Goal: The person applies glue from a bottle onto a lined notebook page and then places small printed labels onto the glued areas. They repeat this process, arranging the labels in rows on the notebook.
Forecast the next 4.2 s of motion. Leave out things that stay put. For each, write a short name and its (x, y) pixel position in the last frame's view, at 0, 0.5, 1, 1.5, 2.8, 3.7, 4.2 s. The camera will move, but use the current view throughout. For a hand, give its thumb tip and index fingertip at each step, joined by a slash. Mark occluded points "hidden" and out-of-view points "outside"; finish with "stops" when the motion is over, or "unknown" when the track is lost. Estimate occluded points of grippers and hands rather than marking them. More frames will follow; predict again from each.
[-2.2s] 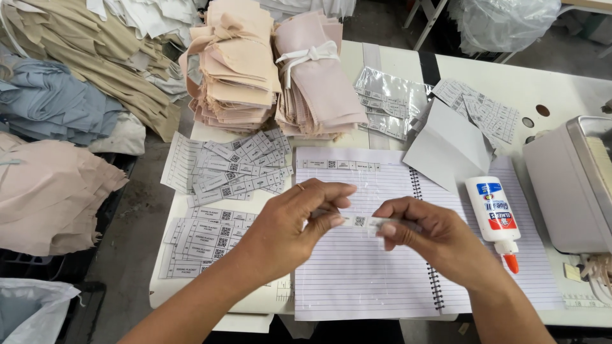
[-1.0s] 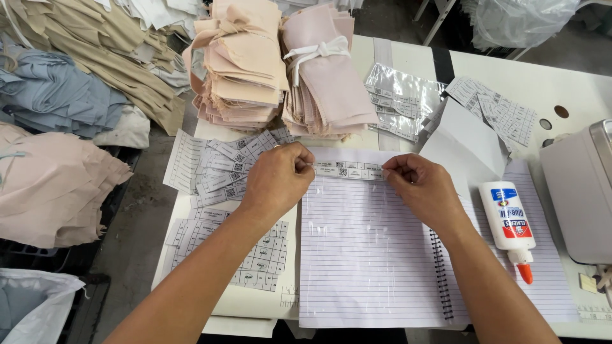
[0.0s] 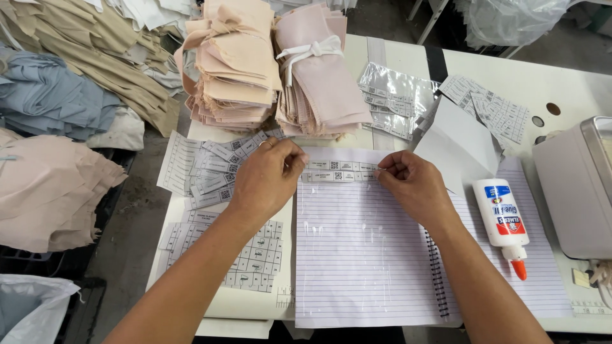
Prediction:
narrow printed QR label strip: (341, 177) (340, 178) (343, 175) (342, 174) (343, 176) (356, 168) (349, 173)
left hand: (300, 160)/(300, 158) (314, 182)/(312, 175) (301, 173)/(306, 169) (302, 175)/(302, 165) (298, 174)/(299, 157) (349, 201)/(349, 178) (353, 197)/(354, 177)
right hand: (377, 173)/(382, 168) (377, 174)/(383, 169) (376, 173)/(382, 169) (376, 174)/(381, 169) (383, 174)/(388, 161) (405, 196)/(380, 179) (388, 173)/(364, 169)

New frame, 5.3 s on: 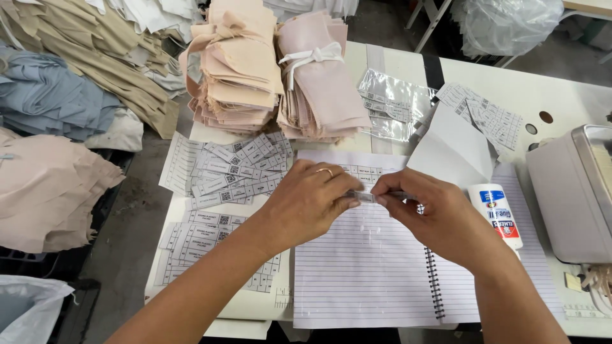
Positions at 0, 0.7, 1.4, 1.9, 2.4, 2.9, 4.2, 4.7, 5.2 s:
narrow printed QR label strip: (366, 197) (348, 186) (347, 189) (351, 189) (355, 188) (346, 185) stops
left hand: (358, 203)/(359, 188) (306, 182)/(315, 177) (315, 189)/(316, 176) (330, 189)/(331, 180) (335, 198)/(334, 190) (320, 179)/(323, 178) (303, 206)/(300, 191) (303, 207)/(301, 190) (308, 204)/(300, 189)
right hand: (384, 201)/(375, 198) (384, 189)/(385, 181) (384, 188)/(382, 184) (392, 183)/(390, 183) (385, 184)/(383, 182) (378, 184)/(380, 180) (375, 188)/(379, 181) (378, 190)/(381, 178) (404, 181)/(397, 168)

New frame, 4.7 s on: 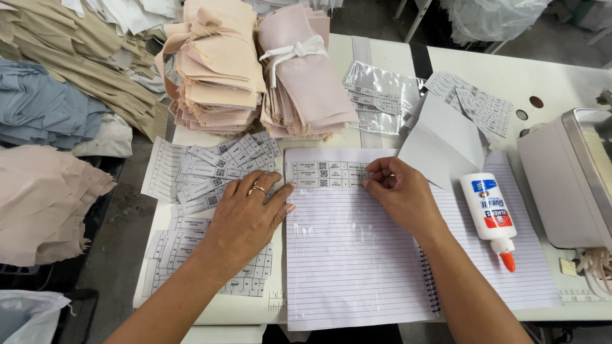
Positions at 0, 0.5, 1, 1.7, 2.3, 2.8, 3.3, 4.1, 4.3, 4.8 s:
narrow printed QR label strip: (376, 104) (376, 104) (376, 104) (364, 102) (352, 218) (325, 202) (335, 204) (328, 191) stops
left hand: (290, 207)/(288, 189) (296, 204)/(288, 188) (344, 213)/(340, 182) (298, 179)/(300, 161) (342, 221)/(350, 214) (308, 204)/(314, 200) (309, 201)/(319, 199) (283, 187)/(289, 177) (284, 191)/(288, 181) (284, 194)/(287, 181)
right hand: (367, 185)/(370, 173) (393, 175)/(385, 162) (390, 200)/(369, 189) (374, 111)/(379, 101) (367, 228)/(360, 213) (380, 189)/(368, 180) (367, 201)/(362, 195) (369, 190)/(369, 184) (367, 194)/(367, 186) (364, 194)/(368, 188)

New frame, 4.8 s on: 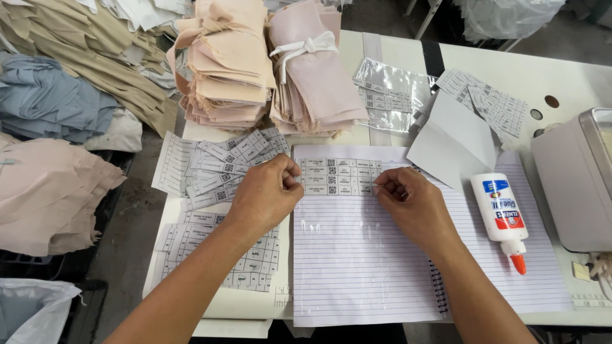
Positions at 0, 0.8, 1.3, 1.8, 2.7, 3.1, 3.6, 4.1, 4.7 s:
wide two-row printed QR label: (385, 101) (385, 101) (385, 101) (386, 99) (444, 108) (406, 207) (357, 227) (385, 297) (346, 231)
left hand: (294, 189)/(297, 177) (301, 193)/(314, 188) (305, 189)/(319, 177) (304, 201)/(317, 188) (371, 198)/(349, 159) (344, 203)/(345, 211) (310, 223)/(315, 226) (388, 296)/(376, 285) (312, 227)/(312, 213)
right hand: (376, 191)/(379, 185) (395, 200)/(378, 188) (400, 109)/(390, 93) (394, 118)/(391, 104) (412, 127)/(413, 122) (400, 188)/(400, 184) (402, 215)/(391, 207) (398, 286)/(400, 265) (386, 228)/(378, 217)

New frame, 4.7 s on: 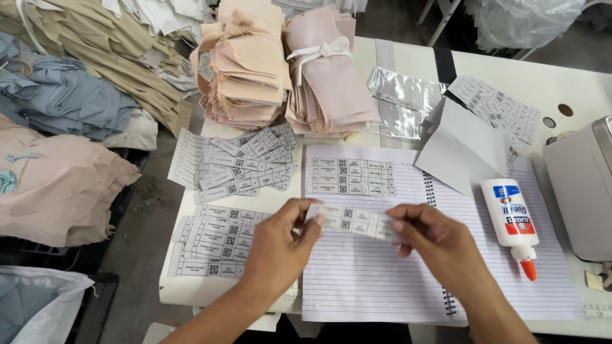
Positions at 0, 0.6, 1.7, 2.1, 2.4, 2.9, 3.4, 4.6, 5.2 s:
wide two-row printed QR label: (356, 222) (352, 204) stops
left hand: (322, 221)/(322, 208) (322, 230)/(319, 209) (327, 229)/(321, 204) (335, 231)/(329, 201) (354, 234)/(347, 202) (315, 208)/(332, 185) (314, 219)/(331, 191) (318, 286)/(326, 259) (308, 297)/(310, 279)
right hand: (393, 226)/(386, 215) (384, 196)/(379, 197) (397, 200)/(393, 194) (389, 203)/(390, 193) (396, 229)/(366, 200) (426, 237)/(387, 204) (423, 149)/(412, 134) (418, 178)/(402, 174) (416, 248)/(379, 220)

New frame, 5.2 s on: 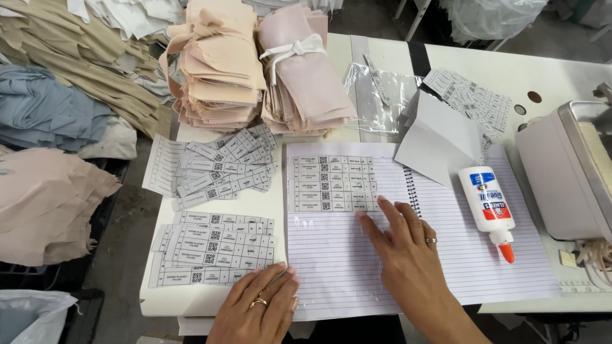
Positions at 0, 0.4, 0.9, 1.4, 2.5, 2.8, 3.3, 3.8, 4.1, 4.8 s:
left hand: (295, 298)/(297, 280) (294, 298)/(296, 278) (292, 298)/(295, 280) (291, 301)/(294, 284) (292, 300)/(295, 281) (294, 298)/(294, 282) (294, 292)/(296, 277) (292, 289)/(293, 276) (284, 288)/(290, 276) (290, 262)/(290, 245)
right hand: (400, 241)/(363, 216) (410, 245)/(377, 222) (410, 247)/(368, 230) (356, 251)/(312, 222) (356, 251)/(311, 227) (380, 242)/(342, 221) (425, 266)/(378, 236) (396, 331)/(385, 289) (419, 278)/(413, 271) (410, 103)/(396, 74)

